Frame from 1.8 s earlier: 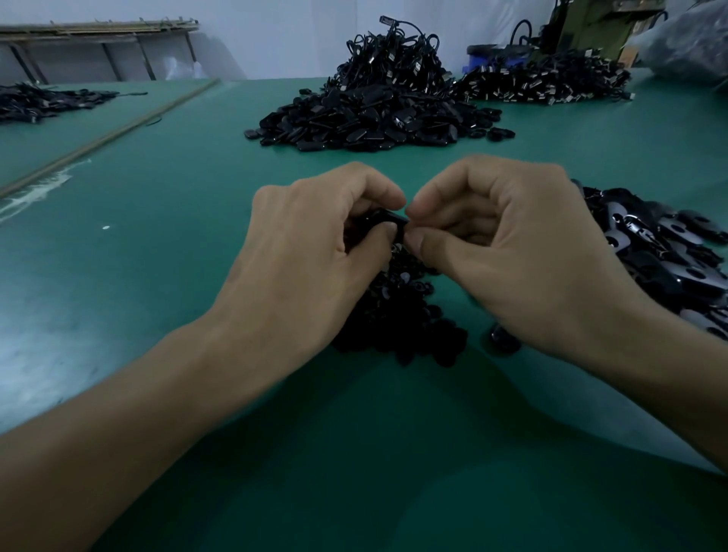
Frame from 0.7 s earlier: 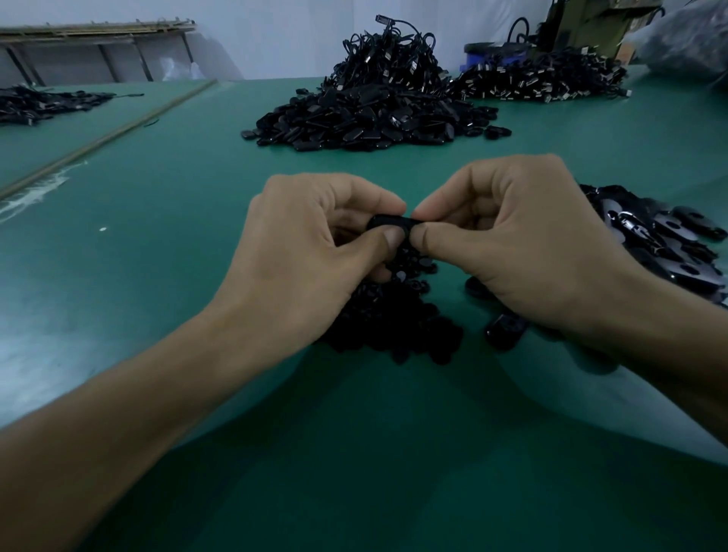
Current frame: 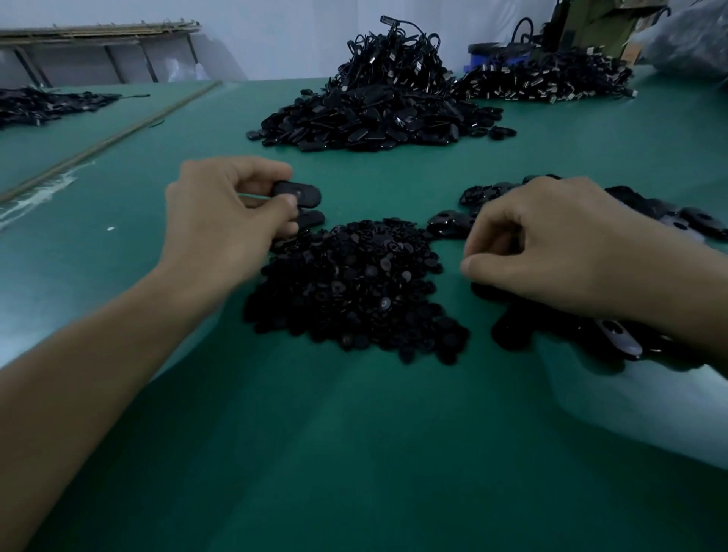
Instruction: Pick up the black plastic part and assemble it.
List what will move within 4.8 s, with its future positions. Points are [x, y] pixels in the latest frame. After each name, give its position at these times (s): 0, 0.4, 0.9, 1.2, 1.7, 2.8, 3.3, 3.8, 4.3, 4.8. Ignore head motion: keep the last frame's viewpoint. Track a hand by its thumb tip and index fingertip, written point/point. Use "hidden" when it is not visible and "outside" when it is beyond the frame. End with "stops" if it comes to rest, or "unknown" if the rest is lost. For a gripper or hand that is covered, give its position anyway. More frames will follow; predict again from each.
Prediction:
black oval plastic shell: [296, 193] [288, 204] [274, 205] stops
black oval plastic shell: [487, 291] [483, 276] [468, 241] [417, 232] [404, 209] [390, 222] [389, 223] [387, 223] [390, 227] [399, 219]
small black round button: hidden hidden hidden hidden hidden [428, 267] [449, 226] [436, 231] [430, 234] [436, 216]
left hand: [291, 197]/[294, 169] [296, 199]/[280, 191] [291, 179]/[294, 178] [401, 208]/[402, 215] [387, 209]/[394, 197] [378, 219]/[382, 205] [372, 222]/[380, 208] [373, 223]/[380, 207] [378, 225]/[383, 211] [393, 223]/[394, 204]
right hand: [457, 259]/[462, 270] [465, 281]/[462, 279] [458, 213]/[434, 194] [433, 222]/[434, 215] [438, 207]/[439, 213] [424, 264]/[420, 264] [454, 221]/[447, 212] [432, 243]/[435, 221] [429, 241]/[438, 220] [420, 234]/[436, 197]

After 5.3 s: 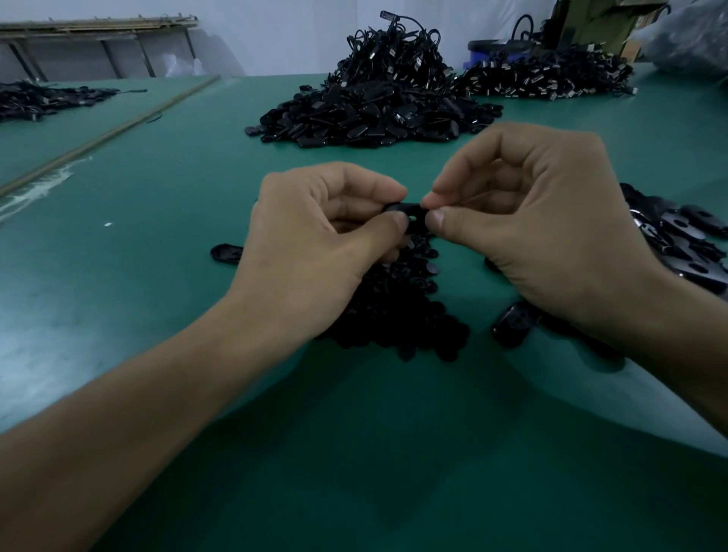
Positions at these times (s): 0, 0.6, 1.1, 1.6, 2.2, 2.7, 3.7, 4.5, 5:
black oval plastic shell: [408, 216] [407, 214] [402, 217] [391, 223] [405, 218] [408, 224] [295, 204] hidden hidden
black oval plastic shell: hidden hidden hidden hidden hidden hidden [484, 223] [459, 191] [404, 206]
left hand: [405, 220]/[406, 199] [413, 220]/[421, 196] [411, 230]/[434, 199] [400, 235]/[394, 176] [405, 234]/[401, 211] [406, 239]/[409, 218] [305, 199]/[293, 199] [400, 206]/[399, 199] [397, 214]/[398, 210]
right hand: [424, 217]/[439, 191] [420, 224]/[434, 173] [418, 224]/[449, 195] [412, 233]/[419, 211] [415, 225]/[416, 214] [420, 233]/[422, 226] [467, 218]/[452, 222] [427, 203]/[444, 179] [423, 192]/[424, 210]

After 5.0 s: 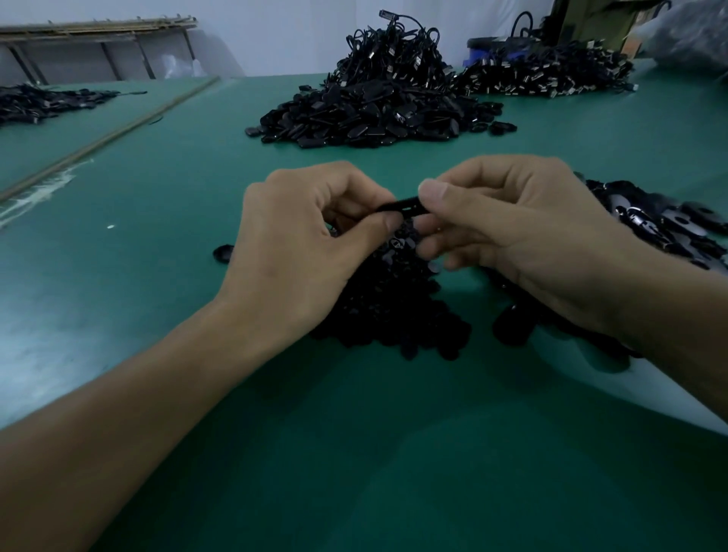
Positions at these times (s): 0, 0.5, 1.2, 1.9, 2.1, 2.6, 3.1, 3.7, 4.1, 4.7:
black oval plastic shell: [405, 207] [412, 216] [379, 190] [398, 207] [400, 214] [408, 209] [412, 212] [390, 224] [405, 226] [408, 235]
small black round button: hidden hidden hidden [436, 255] [433, 242] [422, 204] [422, 210] hidden hidden hidden
left hand: [398, 215]/[399, 211] [415, 219]/[398, 200] [394, 211]/[396, 172] [396, 232]/[414, 192] [400, 238]/[401, 197] [415, 227]/[414, 201] [415, 222]/[427, 191] [393, 231]/[405, 217] [411, 238]/[411, 213] [413, 249]/[414, 231]
right hand: [424, 193]/[425, 211] [430, 214]/[428, 206] [438, 219]/[424, 222] [431, 254]/[440, 257] [447, 206]/[431, 204] [421, 204]/[423, 202] [421, 218]/[425, 210] [420, 237]/[420, 233] [414, 236]/[417, 224] [417, 242]/[425, 243]

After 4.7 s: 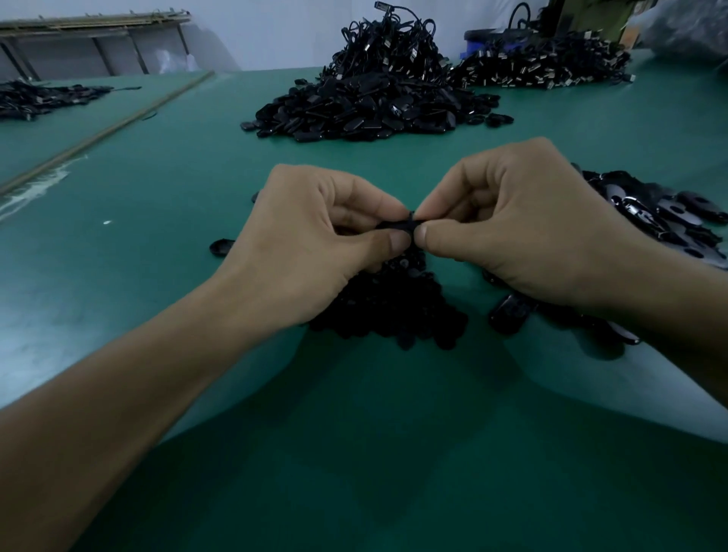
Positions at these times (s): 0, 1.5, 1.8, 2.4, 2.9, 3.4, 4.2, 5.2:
black oval plastic shell: hidden [486, 219] [464, 185] [404, 210] [400, 167] [378, 188] [378, 200] [379, 208]
small black round button: hidden hidden hidden hidden hidden hidden [414, 255] [407, 214]
left hand: [408, 240]/[409, 222] [324, 186]/[321, 183] [409, 207]/[384, 232] [397, 210]/[400, 213] [413, 206]/[400, 168] [374, 202]/[383, 157] [371, 199]/[372, 182] [378, 198]/[380, 189]
right hand: [413, 233]/[421, 233] [466, 219]/[446, 207] [462, 187]/[444, 171] [423, 208]/[419, 201] [419, 198]/[417, 195] [407, 254]/[409, 257] [410, 251]/[411, 261] [411, 211]/[398, 214]

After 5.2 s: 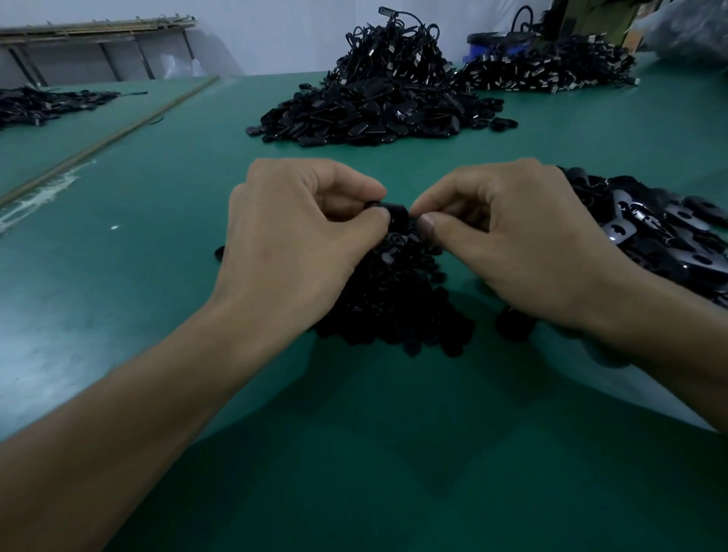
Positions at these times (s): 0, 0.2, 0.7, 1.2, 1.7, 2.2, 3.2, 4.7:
black oval plastic shell: [388, 214] [391, 214] [392, 215] [392, 210] [406, 203] [404, 202] [398, 215] [291, 199]
small black round button: [415, 220] [416, 211] [417, 212] [425, 210] [426, 193] hidden hidden hidden
left hand: [387, 204]/[388, 195] [387, 204]/[392, 194] [387, 210]/[398, 194] [382, 211]/[385, 197] [395, 214]/[396, 193] [406, 218]/[409, 197] [406, 226]/[406, 203] [297, 194]/[286, 180]
right hand: [419, 217]/[407, 220] [419, 207]/[412, 214] [423, 214]/[413, 210] [427, 219]/[423, 212] [426, 202]/[431, 196] [419, 207]/[419, 204] [411, 223]/[408, 207] [469, 221]/[453, 218]

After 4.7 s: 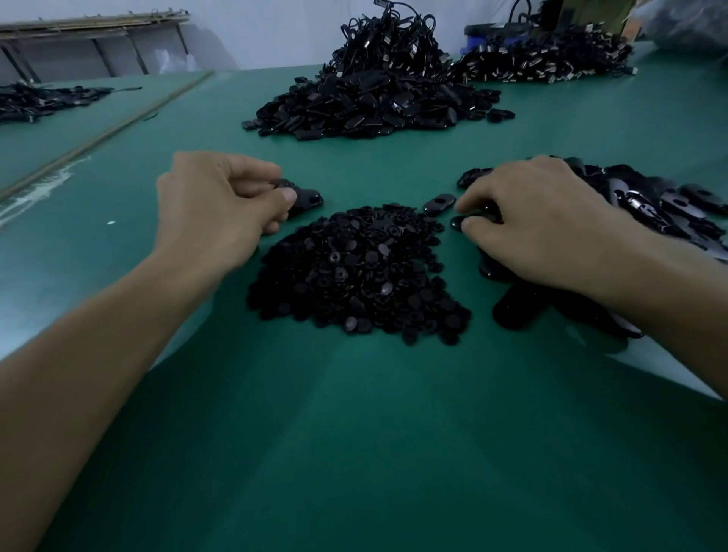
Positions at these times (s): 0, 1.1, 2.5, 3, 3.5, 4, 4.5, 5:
black oval plastic shell: [466, 222] [397, 208] [364, 170] [397, 193] [407, 190] [406, 189] stops
small black round button: hidden hidden [424, 253] [429, 186] hidden hidden hidden hidden
left hand: [292, 187]/[282, 173] [376, 192]/[392, 181] [368, 188]/[359, 146] [394, 216]/[402, 185] [412, 221]/[417, 194] [409, 216]/[417, 193] [410, 205]/[419, 185] [409, 209]/[415, 188]
right hand: [464, 212]/[449, 208] [411, 215]/[415, 191] [422, 252]/[415, 254] [430, 176]/[425, 189] [415, 173]/[436, 165] [413, 173]/[451, 167] [413, 186]/[445, 176] [411, 190]/[450, 181]

